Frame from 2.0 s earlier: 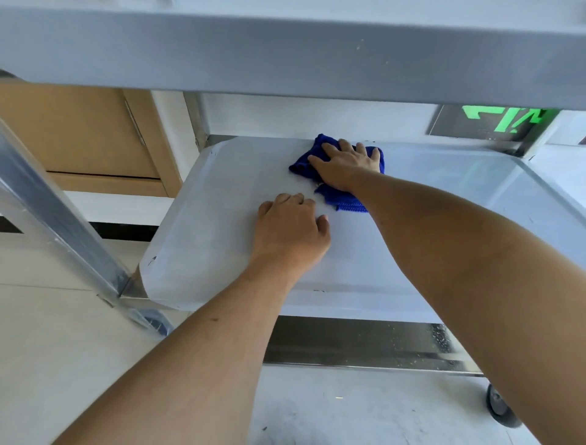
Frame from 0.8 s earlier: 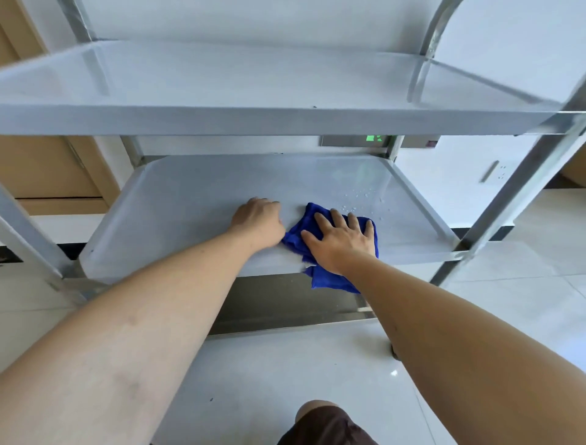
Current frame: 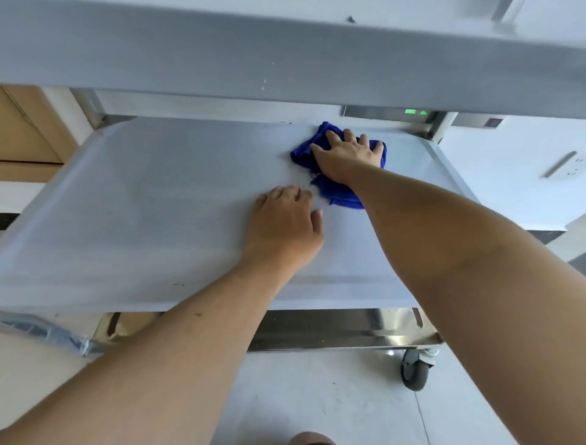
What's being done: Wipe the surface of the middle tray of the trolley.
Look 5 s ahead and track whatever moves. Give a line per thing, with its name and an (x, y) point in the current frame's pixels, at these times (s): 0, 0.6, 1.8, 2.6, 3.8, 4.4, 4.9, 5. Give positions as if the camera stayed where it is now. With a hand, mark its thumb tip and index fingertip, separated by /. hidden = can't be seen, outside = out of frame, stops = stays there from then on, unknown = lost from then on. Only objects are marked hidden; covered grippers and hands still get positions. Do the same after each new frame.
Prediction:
blue cleaning cloth: (340, 164) (356, 204) (429, 197) (380, 166) (127, 184) (272, 194) (402, 206) (421, 216)
left hand: (315, 206)/(303, 202) (313, 207)/(302, 209) (368, 194)/(353, 181) (291, 183)/(275, 178) (52, 198)/(58, 193) (226, 190)/(221, 174) (365, 213)/(356, 198) (376, 220)/(365, 204)
right hand: (315, 148)/(329, 145) (332, 188)/(341, 181) (405, 175)/(416, 173) (352, 148)/(364, 148) (68, 176)/(89, 150) (231, 178)/(245, 162) (376, 184)/(383, 177) (394, 193)/(401, 181)

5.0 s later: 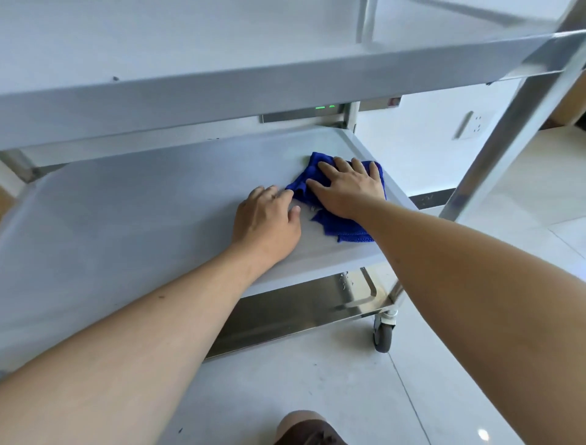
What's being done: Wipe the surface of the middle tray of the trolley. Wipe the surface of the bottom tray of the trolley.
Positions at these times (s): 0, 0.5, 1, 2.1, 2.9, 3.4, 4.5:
blue cleaning cloth: (341, 195) (370, 235) (282, 252) (52, 322) (118, 403) (147, 349) (145, 275)
left hand: (293, 206)/(286, 195) (295, 222)/(291, 230) (149, 251)/(149, 247) outside (42, 421)/(32, 398) (61, 377)/(62, 356) (105, 356)/(100, 342)
right hand: (311, 180)/(320, 169) (335, 215)/(348, 195) (231, 239)/(256, 211) (33, 360)/outside (160, 403)/(120, 393) (110, 388)/(134, 351) (114, 279)/(119, 260)

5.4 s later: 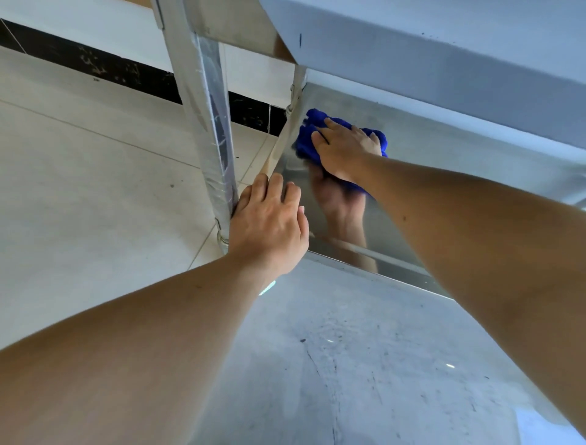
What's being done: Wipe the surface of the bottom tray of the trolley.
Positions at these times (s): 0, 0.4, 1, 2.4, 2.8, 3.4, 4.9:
blue cleaning cloth: (340, 149) (349, 203) (416, 254) (446, 196) (463, 235) (553, 278) outside
left hand: (296, 206)/(285, 196) (296, 205)/(288, 194) (380, 195)/(368, 185) (405, 211)/(391, 199) (408, 211)/(391, 202) (506, 238)/(492, 231) (567, 280)/(555, 272)
right hand: (318, 138)/(313, 140) (319, 187)/(321, 174) (376, 236)/(383, 209) (419, 175)/(433, 162) (434, 214)/(446, 195) (524, 249)/(534, 235) outside

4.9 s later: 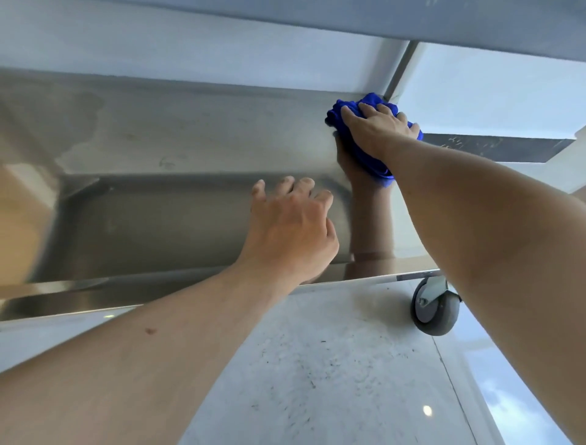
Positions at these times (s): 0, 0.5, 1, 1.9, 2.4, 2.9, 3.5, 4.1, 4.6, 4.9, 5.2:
blue cleaning cloth: (373, 135) (372, 173) (346, 189) (174, 121) (269, 126) (381, 149) (397, 211) (210, 209) outside outside outside
left hand: (319, 216)/(321, 210) (321, 214)/(319, 212) (271, 187)/(269, 186) (212, 211)/(218, 201) (220, 199)/(229, 195) (220, 200)/(225, 200) (223, 201)/(222, 208) (49, 190)/(51, 173) outside outside outside
right hand: (349, 111)/(356, 116) (342, 151)/(352, 144) (311, 166)/(324, 150) (121, 118)/(142, 104) (228, 112)/(247, 102) (347, 130)/(365, 122) (354, 184)/(377, 171) (146, 189)/(188, 164) outside outside outside

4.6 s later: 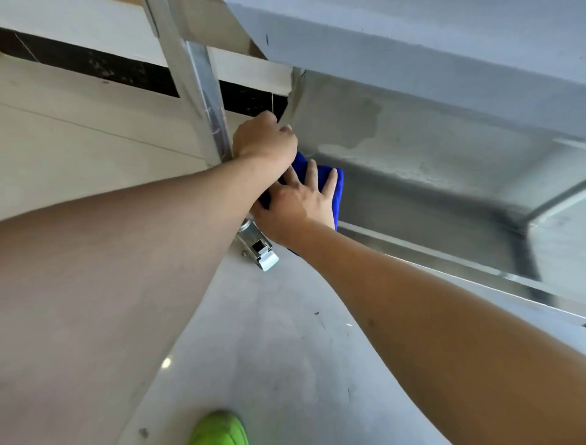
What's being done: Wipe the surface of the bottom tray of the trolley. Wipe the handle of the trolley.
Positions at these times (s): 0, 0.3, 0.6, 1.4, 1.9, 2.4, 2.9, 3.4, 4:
blue cleaning cloth: (303, 195) (299, 208) (330, 221) (473, 306) hidden hidden hidden hidden hidden
left hand: (279, 121)/(274, 125) (286, 126)/(280, 133) (328, 141)/(316, 135) (426, 227)/(403, 205) unknown
right hand: (250, 191)/(260, 174) (254, 214)/(260, 185) (299, 235)/(294, 194) (507, 329)/(461, 274) unknown

